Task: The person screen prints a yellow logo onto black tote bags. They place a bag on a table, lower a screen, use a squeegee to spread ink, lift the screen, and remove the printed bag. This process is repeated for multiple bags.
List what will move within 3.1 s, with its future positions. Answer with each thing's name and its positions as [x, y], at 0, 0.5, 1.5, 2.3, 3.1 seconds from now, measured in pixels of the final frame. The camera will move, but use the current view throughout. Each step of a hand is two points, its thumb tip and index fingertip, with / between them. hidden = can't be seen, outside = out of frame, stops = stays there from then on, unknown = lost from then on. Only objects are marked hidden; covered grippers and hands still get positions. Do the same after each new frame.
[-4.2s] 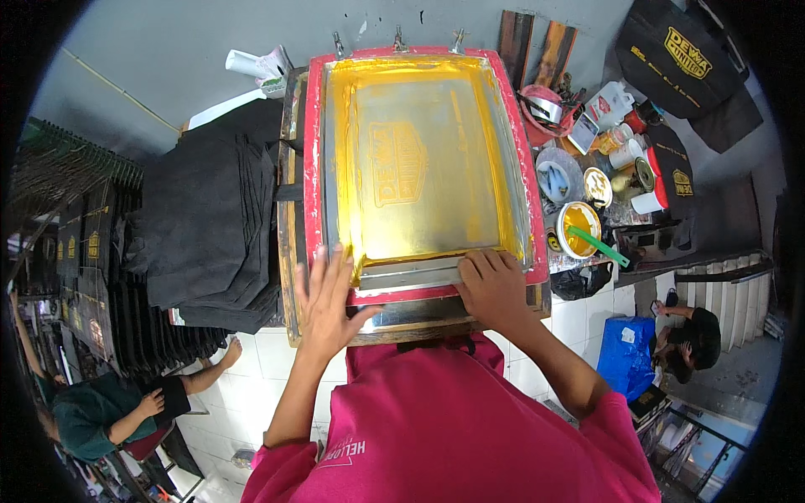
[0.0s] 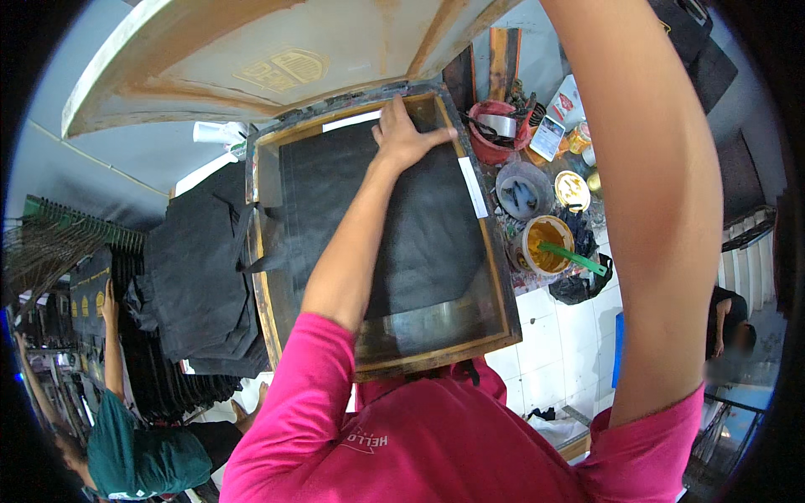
red-framed printing screen: [296, 50] [383, 218] [382, 216] [376, 219] [376, 219]
metal squeegee: hidden [372, 288] [355, 118] [347, 142] [384, 310]
left hand: [456, 135]/[402, 97] [359, 344]/[369, 346] [356, 355]/[371, 352] [316, 148]/[310, 142] [342, 334]/[333, 319]
right hand: outside [409, 296]/[409, 278] [366, 116]/[373, 105] [368, 144]/[390, 131] [417, 312]/[422, 302]

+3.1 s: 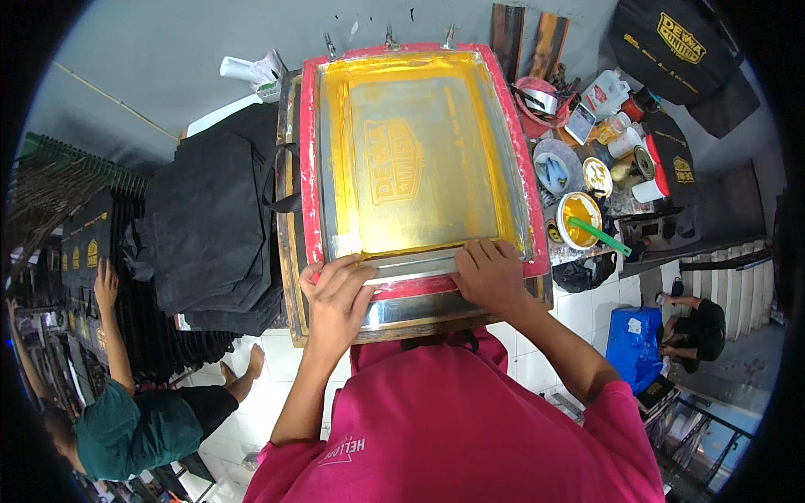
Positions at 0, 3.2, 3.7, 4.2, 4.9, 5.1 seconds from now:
red-framed printing screen: [419, 170] hidden hidden outside [420, 170] [422, 169]
metal squeegee: [425, 264] hidden hidden hidden [425, 235] [428, 272]
black tote bag: [211, 229] [414, 183] [422, 175] [434, 167] hidden hidden
left hand: [377, 288]/[369, 270] [494, 141]/[442, 88] [505, 134]/[451, 80] [499, 73]/[457, 50] [401, 299]/[408, 315] [402, 299]/[408, 318]

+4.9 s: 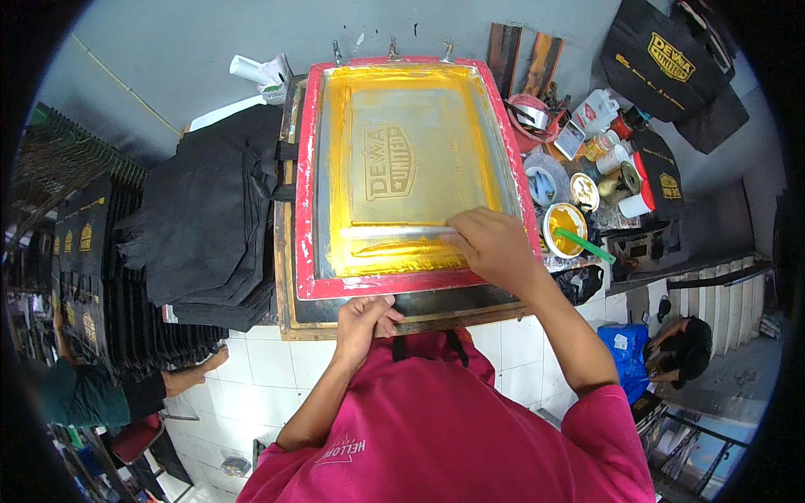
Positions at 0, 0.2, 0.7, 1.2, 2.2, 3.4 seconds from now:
red-framed printing screen: [413, 176] [415, 176] [411, 182] [411, 175] [411, 175] [390, 3]
metal squeegee: [415, 233] [417, 268] [398, 86] [398, 74] [408, 261] hidden
left hand: [390, 296]/[395, 313] [390, 296]/[395, 316] [384, 304]/[394, 316] [367, 155]/[370, 154] [366, 272]/[364, 260] [320, 177]/[274, 162]
right hand: [450, 241]/[453, 225] [446, 271]/[452, 263] [415, 86]/[423, 79] [407, 77]/[423, 68] [437, 268]/[448, 253] outside

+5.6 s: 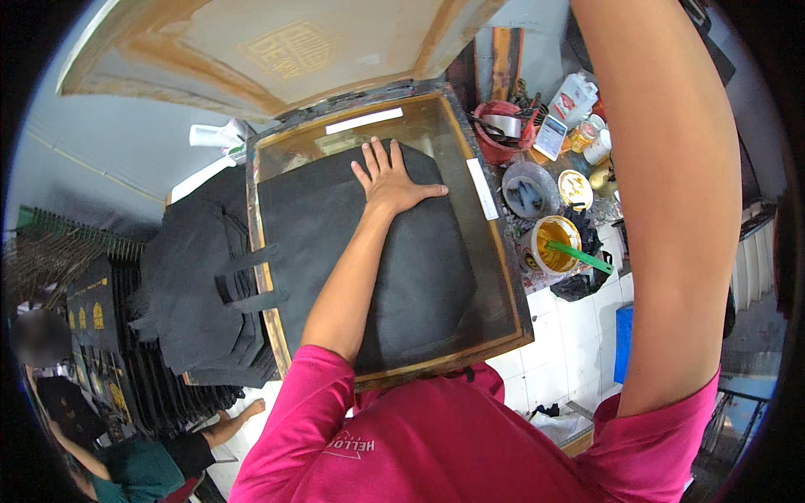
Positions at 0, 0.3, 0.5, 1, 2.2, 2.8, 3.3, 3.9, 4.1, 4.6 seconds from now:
red-framed printing screen: hidden hidden hidden [287, 48] [380, 222] stops
black tote bag: [367, 258] [386, 229] [386, 228] [381, 226] hidden hidden hidden hidden hidden hidden
left hand: [443, 195]/[387, 144] [464, 175]/[408, 124] [467, 172]/[408, 123] [460, 154]/[396, 108] [310, 252]/[305, 212] [329, 232]/[341, 195] [335, 213]/[342, 175] [348, 225]/[363, 194] [349, 228]/[365, 197] [340, 228]/[352, 202]

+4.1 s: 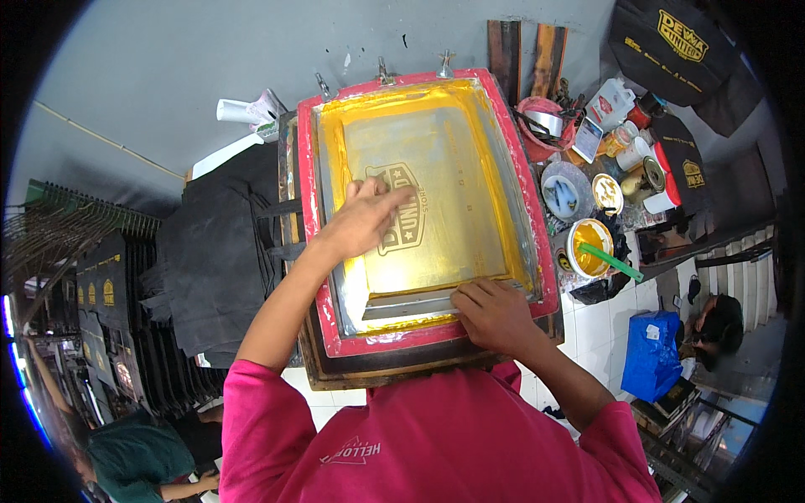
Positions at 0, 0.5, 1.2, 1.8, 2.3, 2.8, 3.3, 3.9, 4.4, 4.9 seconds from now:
red-framed printing screen: [423, 211] [423, 211] [423, 211] [423, 211] [423, 211] [423, 211] [423, 211] [423, 211] [421, 209] [354, 40]
metal squeegee: [431, 303] [430, 306] [433, 320] [418, 220] [388, 87] [388, 101] [406, 174] [434, 320] [425, 321] hidden
left hand: [391, 214]/[410, 183] [384, 213]/[398, 187] [285, 335]/[277, 328] [298, 319]/[299, 307] [320, 204]/[315, 187] [359, 107]/[351, 101] [374, 184]/[363, 177] [392, 344]/[389, 328] [368, 353]/[286, 346] [296, 242]/[267, 234]
right hand: [463, 314]/[459, 300] [461, 314]/[459, 302] [465, 324]/[463, 313] [444, 227]/[445, 215] [406, 88]/[422, 81] [410, 103]/[431, 93] [428, 177]/[451, 165] [467, 324]/[476, 309] [495, 312]/[488, 291] outside

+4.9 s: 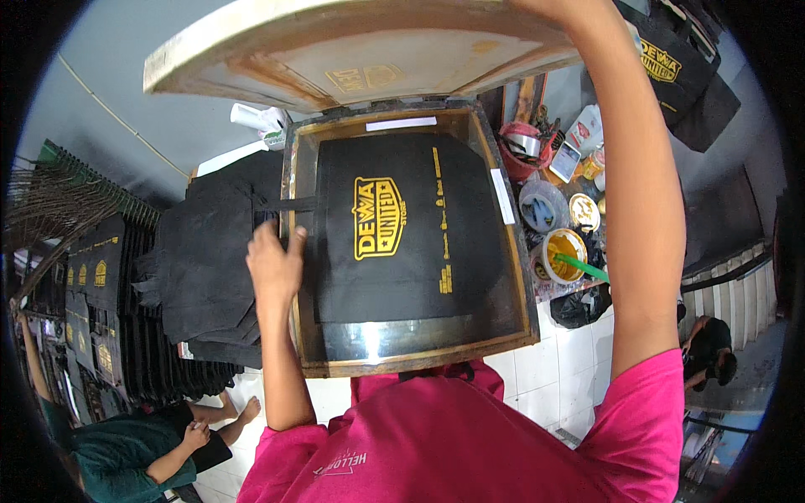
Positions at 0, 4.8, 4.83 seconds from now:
red-framed printing screen: [371, 57] [414, 214] [414, 214]
left hand: [299, 225]/[272, 217] [402, 335]/[406, 354] [402, 334]/[406, 353]
right hand: outside [449, 281]/[456, 272] [450, 281]/[459, 273]

